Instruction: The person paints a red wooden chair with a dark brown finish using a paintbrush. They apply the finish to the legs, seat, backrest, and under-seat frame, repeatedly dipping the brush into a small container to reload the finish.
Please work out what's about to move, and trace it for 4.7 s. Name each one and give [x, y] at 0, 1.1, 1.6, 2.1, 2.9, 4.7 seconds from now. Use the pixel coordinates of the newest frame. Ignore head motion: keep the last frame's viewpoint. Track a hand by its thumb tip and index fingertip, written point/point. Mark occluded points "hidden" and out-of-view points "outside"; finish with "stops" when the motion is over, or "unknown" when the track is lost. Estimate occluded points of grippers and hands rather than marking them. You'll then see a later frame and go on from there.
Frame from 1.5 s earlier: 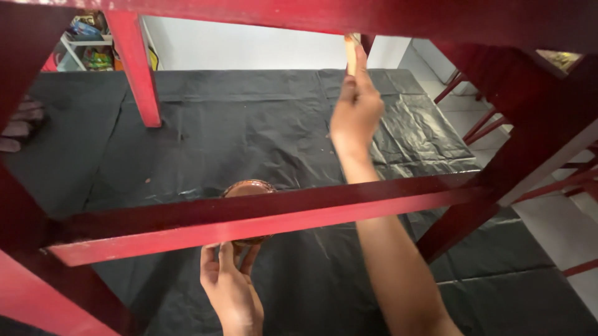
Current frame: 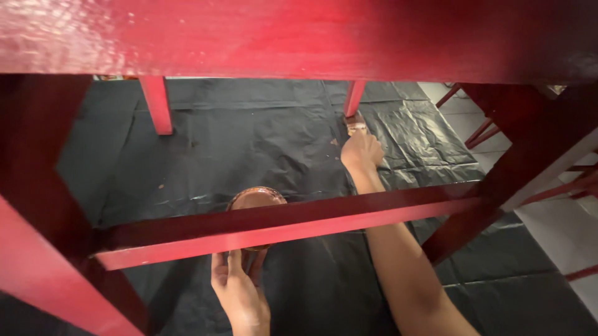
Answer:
wooden-handled paintbrush: [358, 133] outside outside outside [373, 134] hidden
small round container of brown finish: [257, 209] outside outside outside [297, 276] [310, 242]
left hand: [232, 242]/[232, 230] outside outside outside [261, 291]/[270, 284] [278, 260]/[284, 253]
right hand: [353, 139]/[359, 134] outside outside outside [379, 187]/[371, 170] unknown

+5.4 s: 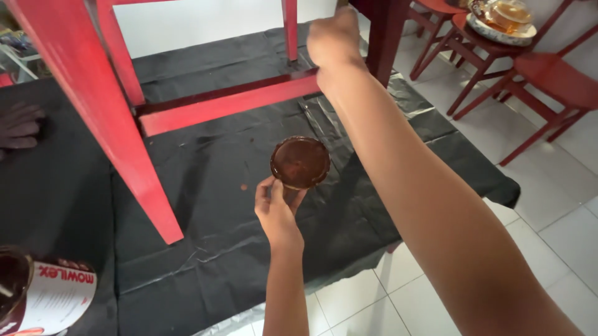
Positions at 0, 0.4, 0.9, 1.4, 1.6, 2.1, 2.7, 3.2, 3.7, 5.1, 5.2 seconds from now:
wooden-handled paintbrush: hidden [363, 61] [364, 53] [383, 103] [383, 159] [331, 5] [307, 0] [322, 18] [375, 141] [372, 135] [336, 152]
small round container of brown finish: [300, 162] [301, 184] [293, 171] [290, 154] [289, 146] [294, 131] [282, 111] [289, 115] [274, 108] [285, 213] [269, 229]
left hand: [277, 182]/[281, 176] [278, 201]/[282, 196] [272, 190]/[276, 186] [268, 174]/[271, 169] [267, 163]/[271, 159] [273, 138]/[274, 135] [264, 139]/[266, 136] [272, 142]/[273, 138] [255, 132]/[255, 128] [265, 252]/[266, 247] [250, 269]/[252, 263]
right hand: [318, 32]/[327, 7] [349, 106]/[355, 68] [348, 90]/[369, 44] [400, 137]/[384, 127] [403, 173]/[389, 176] [332, 24]/[334, 20] [310, 6]/[309, 4] [316, 31]/[313, 33] [381, 157]/[375, 160] [385, 163]/[385, 132] [365, 177]/[358, 153]

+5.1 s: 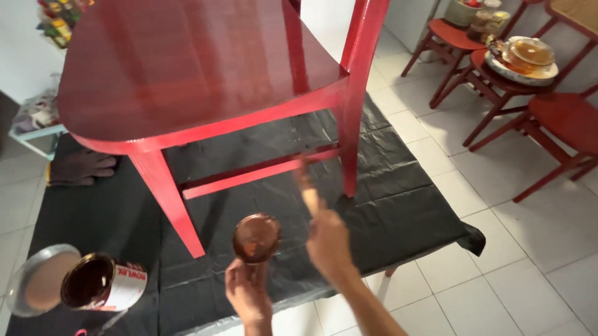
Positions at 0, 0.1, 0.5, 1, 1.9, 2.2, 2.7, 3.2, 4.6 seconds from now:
wooden-handled paintbrush: [311, 198] [287, 207] [331, 182] [351, 195] [357, 222] [378, 195] [358, 218] [311, 205] [321, 189]
small round container of brown finish: [256, 238] [245, 247] [244, 250] [246, 250] [282, 241] [277, 247] [266, 251] [250, 259] [250, 234]
left hand: [239, 264]/[240, 260] [228, 274]/[230, 269] [229, 278]/[230, 272] [231, 277]/[233, 271] [264, 265]/[267, 259] [259, 269]/[263, 263] [248, 274]/[252, 269] [224, 280]/[232, 273] [220, 238]/[233, 239]
right hand: [317, 218]/[320, 197] [303, 226]/[301, 209] [328, 211]/[331, 190] [355, 210]/[353, 194] [365, 231]/[359, 220] [383, 216]/[381, 198] [365, 230]/[363, 234] [305, 213]/[307, 210] [313, 195]/[316, 193]

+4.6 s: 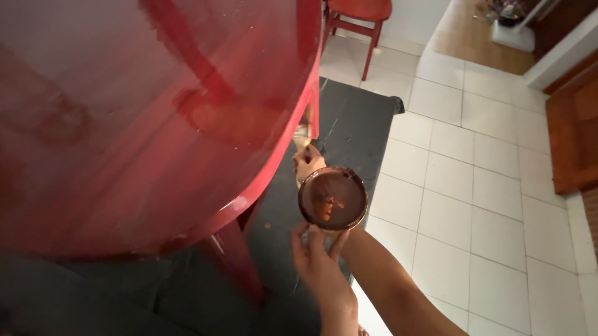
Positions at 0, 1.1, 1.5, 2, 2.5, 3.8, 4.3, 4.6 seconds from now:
wooden-handled paintbrush: [302, 141] [310, 150] [317, 163] [317, 153] [351, 130] [345, 136] [375, 259] outside
small round container of brown finish: [333, 198] [334, 195] [340, 195] [340, 197] [344, 187] [334, 192] [337, 252] [365, 334]
left hand: [313, 227]/[318, 219] [316, 223]/[319, 216] [328, 222]/[320, 213] [319, 222]/[319, 213] [319, 217]/[323, 207] [308, 219]/[310, 207] [308, 282]/[312, 267] outside
right hand: [299, 152]/[300, 149] [305, 163]/[302, 164] [312, 160]/[303, 162] [316, 162]/[306, 161] [357, 148]/[345, 139] [348, 146]/[347, 153] [388, 274]/[367, 274] outside

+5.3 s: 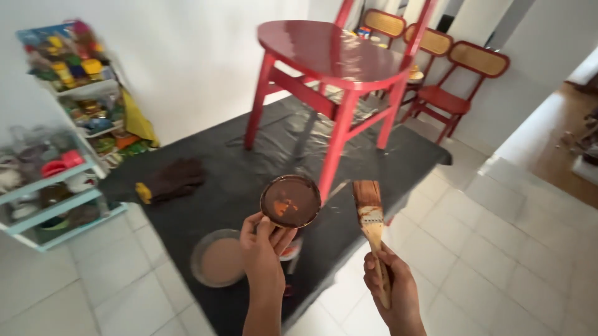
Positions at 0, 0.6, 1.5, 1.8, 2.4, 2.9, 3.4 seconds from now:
wooden-handled paintbrush: [374, 233] [249, 189] [351, 127] [366, 105] hidden hidden hidden
small round container of brown finish: [291, 201] [206, 165] [282, 125] [297, 125] [301, 128] [296, 125] [269, 129]
left hand: [264, 217]/[271, 213] [182, 171]/[191, 171] [267, 124]/[272, 127] [283, 126]/[288, 130] [290, 124]/[295, 128] [285, 123]/[290, 126] [253, 128]/[259, 131]
right hand: [385, 252]/[369, 244] [252, 207]/[244, 201] [347, 124]/[358, 123] [357, 112]/[369, 105] [360, 137]/[367, 138] [362, 132]/[367, 137] [323, 129]/[324, 136]

